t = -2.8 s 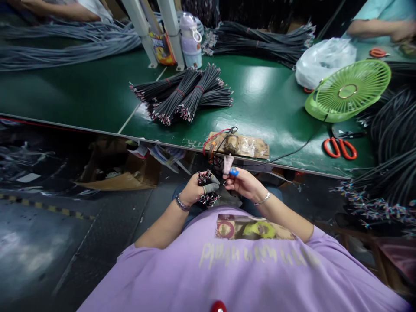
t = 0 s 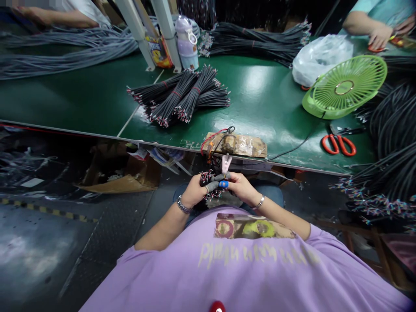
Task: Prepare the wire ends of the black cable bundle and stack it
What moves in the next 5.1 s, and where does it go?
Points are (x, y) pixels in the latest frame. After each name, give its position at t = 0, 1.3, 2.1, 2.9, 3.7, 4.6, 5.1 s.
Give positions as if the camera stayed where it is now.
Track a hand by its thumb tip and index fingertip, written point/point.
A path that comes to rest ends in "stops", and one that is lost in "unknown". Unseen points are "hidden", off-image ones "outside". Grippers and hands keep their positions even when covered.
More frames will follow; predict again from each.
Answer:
black cable bundle: (211, 185) (210, 188) (208, 188) (210, 193) (209, 191) (204, 185) (206, 178)
left hand: (221, 185)/(216, 185) (221, 186)/(217, 185) (220, 185)/(215, 189) (223, 195)/(220, 191) (221, 189)/(220, 185) (217, 184)/(217, 180) (218, 176)/(218, 173)
right hand: (220, 185)/(217, 181) (224, 178)/(226, 179) (227, 176)/(226, 178) (222, 185)/(227, 186) (227, 180)/(227, 182) (232, 161)/(228, 170) (229, 156)/(222, 162)

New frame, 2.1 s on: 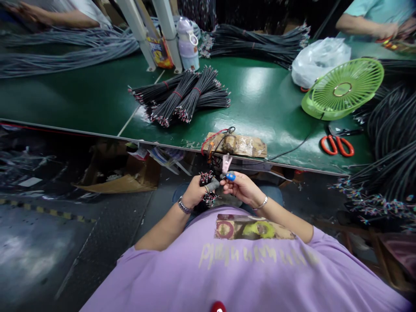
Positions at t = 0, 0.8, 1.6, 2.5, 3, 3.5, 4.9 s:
black cable bundle: (209, 187) (210, 193) (209, 191) (204, 185) (206, 178) (208, 181) (209, 186)
left hand: (220, 185)/(216, 189) (223, 195)/(221, 190) (221, 189)/(220, 185) (217, 183)/(217, 180) (219, 176)/(218, 173) (220, 179)/(219, 176) (219, 182)/(217, 182)
right hand: (227, 175)/(226, 178) (223, 185)/(227, 186) (228, 180)/(228, 182) (232, 161)/(228, 170) (229, 156)/(223, 162) (234, 157)/(225, 166) (229, 175)/(225, 176)

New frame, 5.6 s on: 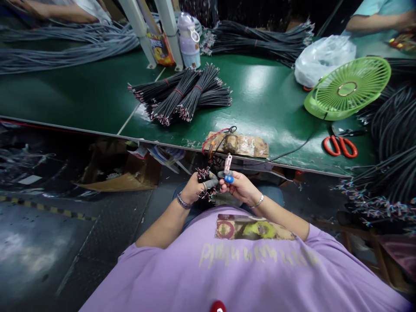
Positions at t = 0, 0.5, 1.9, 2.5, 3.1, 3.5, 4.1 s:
black cable bundle: (207, 185) (207, 185) (212, 190) (213, 191) (211, 190) (209, 188) (211, 178)
right hand: (226, 179)/(223, 177) (224, 181)/(220, 176) (223, 178)/(225, 181) (224, 182)/(225, 182) (225, 182)/(226, 183) (227, 168)/(230, 173) (230, 155)/(225, 161)

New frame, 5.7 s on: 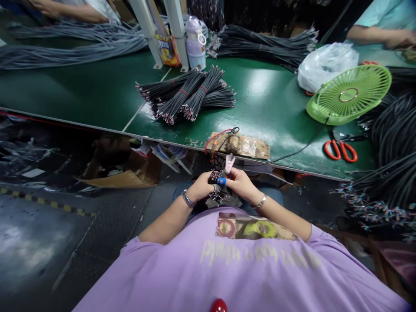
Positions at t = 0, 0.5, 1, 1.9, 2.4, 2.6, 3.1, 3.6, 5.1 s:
left hand: (225, 189)/(225, 179) (224, 190)/(226, 172) (226, 190)/(226, 171) (223, 183)/(219, 182) (222, 184)/(217, 183) (222, 184)/(218, 183) (223, 186)/(218, 182) (219, 187)/(217, 185) (222, 176)/(220, 176)
right hand: (218, 182)/(222, 178) (219, 187)/(219, 182) (221, 183)/(222, 182) (229, 180)/(226, 177) (229, 178)/(227, 178) (229, 181)/(227, 179) (229, 181)/(227, 179) (225, 186)/(226, 181) (232, 155)/(229, 163)

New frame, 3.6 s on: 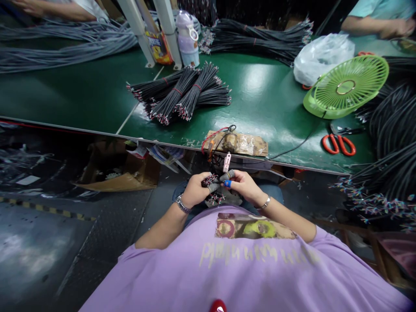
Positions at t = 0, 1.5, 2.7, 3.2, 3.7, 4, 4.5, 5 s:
left hand: (218, 187)/(216, 185) (220, 176)/(218, 176) (222, 181)/(219, 181) (222, 187)/(221, 181) (221, 181)/(218, 184) (220, 180)/(219, 181) (219, 185)/(219, 183) (215, 183)/(218, 179)
right hand: (224, 185)/(224, 181) (229, 154)/(226, 162) (233, 162)/(228, 172) (219, 184)/(219, 177) (222, 180)/(225, 178) (225, 178)/(225, 177) (226, 178)/(227, 177) (225, 174)/(225, 183)

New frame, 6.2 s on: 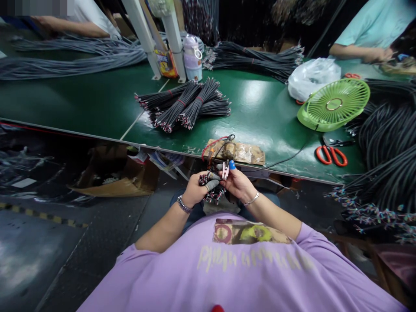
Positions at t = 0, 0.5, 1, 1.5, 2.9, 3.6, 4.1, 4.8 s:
black cable bundle: (211, 187) (209, 190) (210, 191) (213, 194) (210, 194) (211, 196) (205, 190) (206, 179)
left hand: (219, 182)/(218, 180) (220, 187)/(218, 184) (223, 191)/(220, 191) (221, 194)/(222, 185) (222, 191)/(218, 191) (222, 194)/(219, 185) (219, 185)/(213, 181) (218, 180)/(214, 175)
right hand: (230, 159)/(222, 167) (235, 164)/(224, 173) (221, 185)/(223, 185) (217, 189)/(221, 186) (227, 184)/(225, 185) (222, 193)/(225, 193) (231, 167)/(226, 177) (233, 163)/(222, 172)

